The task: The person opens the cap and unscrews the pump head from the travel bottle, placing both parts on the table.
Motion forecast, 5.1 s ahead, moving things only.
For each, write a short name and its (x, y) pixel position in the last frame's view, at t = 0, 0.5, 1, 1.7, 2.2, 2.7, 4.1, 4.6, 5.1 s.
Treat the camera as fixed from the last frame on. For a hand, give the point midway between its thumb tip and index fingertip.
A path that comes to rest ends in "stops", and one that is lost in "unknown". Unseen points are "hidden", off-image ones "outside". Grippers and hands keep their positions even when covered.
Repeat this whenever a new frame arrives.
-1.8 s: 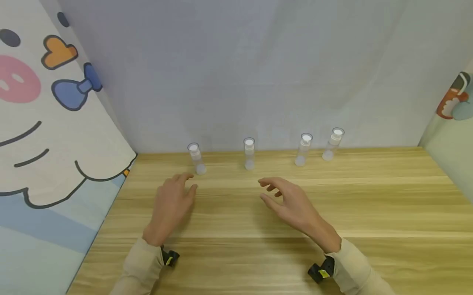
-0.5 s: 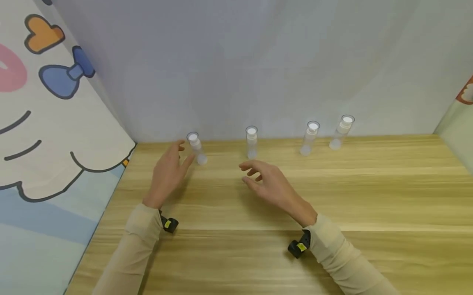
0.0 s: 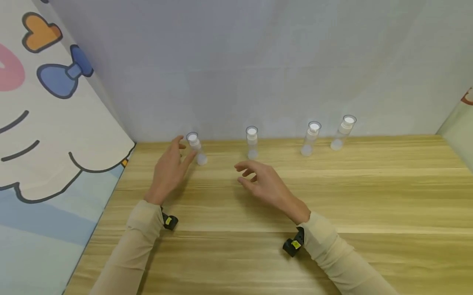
clear plastic travel bottle: (200, 154) (199, 155) (199, 154) (200, 155) (205, 157) (218, 166) (249, 175) (259, 184) (277, 197)
clear plastic cap: (194, 139) (193, 140) (192, 139) (196, 140) (202, 142) (217, 153) (237, 161) (240, 170) (252, 187)
white pump head: (194, 142) (194, 142) (193, 141) (197, 142) (203, 144) (217, 154) (239, 162) (244, 171) (255, 188)
left hand: (189, 144) (193, 142) (196, 146) (199, 147) (204, 148) (218, 157) (240, 166) (244, 172) (257, 187)
right hand: (234, 172) (228, 168) (227, 168) (227, 167) (229, 167) (231, 168) (245, 173) (253, 181) (267, 196)

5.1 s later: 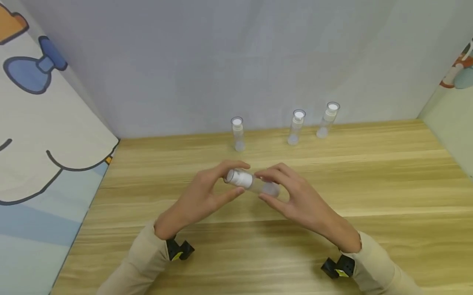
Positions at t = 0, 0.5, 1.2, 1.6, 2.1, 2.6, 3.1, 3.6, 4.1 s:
clear plastic travel bottle: (263, 187) (273, 191) (278, 195) (281, 201) (280, 203) (279, 200) (282, 199) (284, 200) (287, 209)
clear plastic cap: (238, 178) (244, 185) (251, 190) (255, 195) (254, 198) (255, 198) (257, 199) (260, 199) (264, 210)
white pump head: (241, 179) (248, 186) (255, 191) (257, 194) (255, 197) (254, 198) (257, 200) (258, 199) (264, 212)
left hand: (243, 177) (249, 186) (257, 191) (259, 194) (254, 195) (259, 197) (263, 199) (263, 199) (270, 211)
right hand: (253, 186) (261, 189) (267, 192) (269, 199) (269, 200) (272, 197) (271, 195) (273, 198) (271, 206)

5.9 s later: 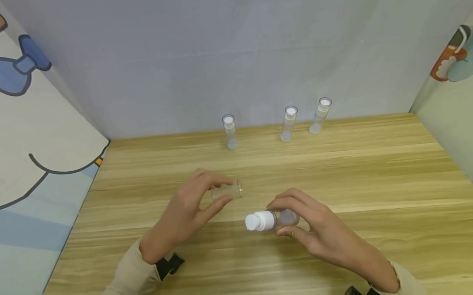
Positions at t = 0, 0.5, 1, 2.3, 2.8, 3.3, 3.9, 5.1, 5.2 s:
clear plastic cap: (228, 190) (222, 185) (207, 184) (196, 182) (196, 182) (195, 181) (195, 182) (187, 180) (187, 180)
white pump head: (259, 221) (262, 217) stops
left hand: (229, 187) (224, 183) (213, 181) (201, 177) (200, 175) (199, 171) (198, 178) (192, 176) (192, 177)

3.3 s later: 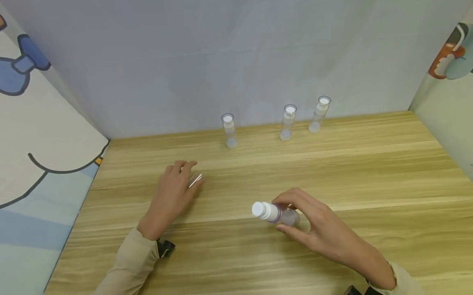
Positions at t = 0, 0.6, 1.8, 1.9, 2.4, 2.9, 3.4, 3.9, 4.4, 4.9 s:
clear plastic travel bottle: (287, 216) (287, 217) (288, 218) (288, 218) (288, 218) (288, 218) (288, 219) (284, 218) (282, 225) (283, 235)
clear plastic cap: (195, 180) (194, 181) (187, 179) (187, 179) hidden hidden hidden (185, 181) stops
white pump head: (265, 212) (265, 213) (264, 214) (264, 214) (264, 214) (264, 214) (264, 214) (260, 214) (260, 222) (262, 232)
left hand: (199, 170) (198, 177) (191, 175) (191, 176) (194, 178) (194, 174) (201, 175) (233, 197) (250, 218) (259, 228)

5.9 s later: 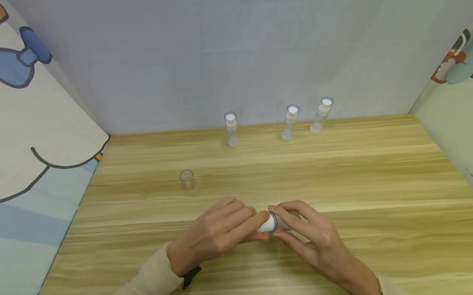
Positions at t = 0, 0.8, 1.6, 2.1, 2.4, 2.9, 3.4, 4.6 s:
clear plastic travel bottle: (284, 222) (285, 223) (278, 251) (280, 239) (281, 230) (284, 230) (285, 230) (280, 235)
white pump head: (266, 223) (266, 221) (268, 247) (266, 235) (268, 227) (273, 217) (271, 220) (260, 232)
left hand: (263, 222) (269, 219) (273, 247) (273, 233) (274, 226) (269, 218) (261, 206) (262, 232)
right hand: (268, 219) (267, 217) (268, 250) (267, 230) (265, 222) (268, 223) (267, 223) (260, 230)

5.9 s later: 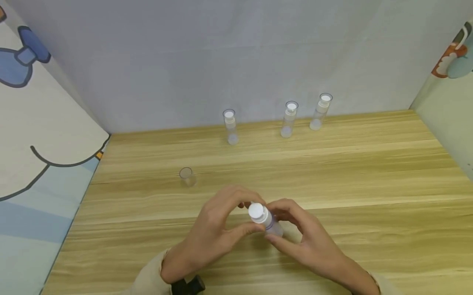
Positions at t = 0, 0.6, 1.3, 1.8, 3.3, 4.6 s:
white pump head: (259, 214) (257, 215) (258, 214) (258, 216) (220, 180) hidden
left hand: (260, 215) (259, 214) (260, 214) (260, 215) (225, 171) (219, 169)

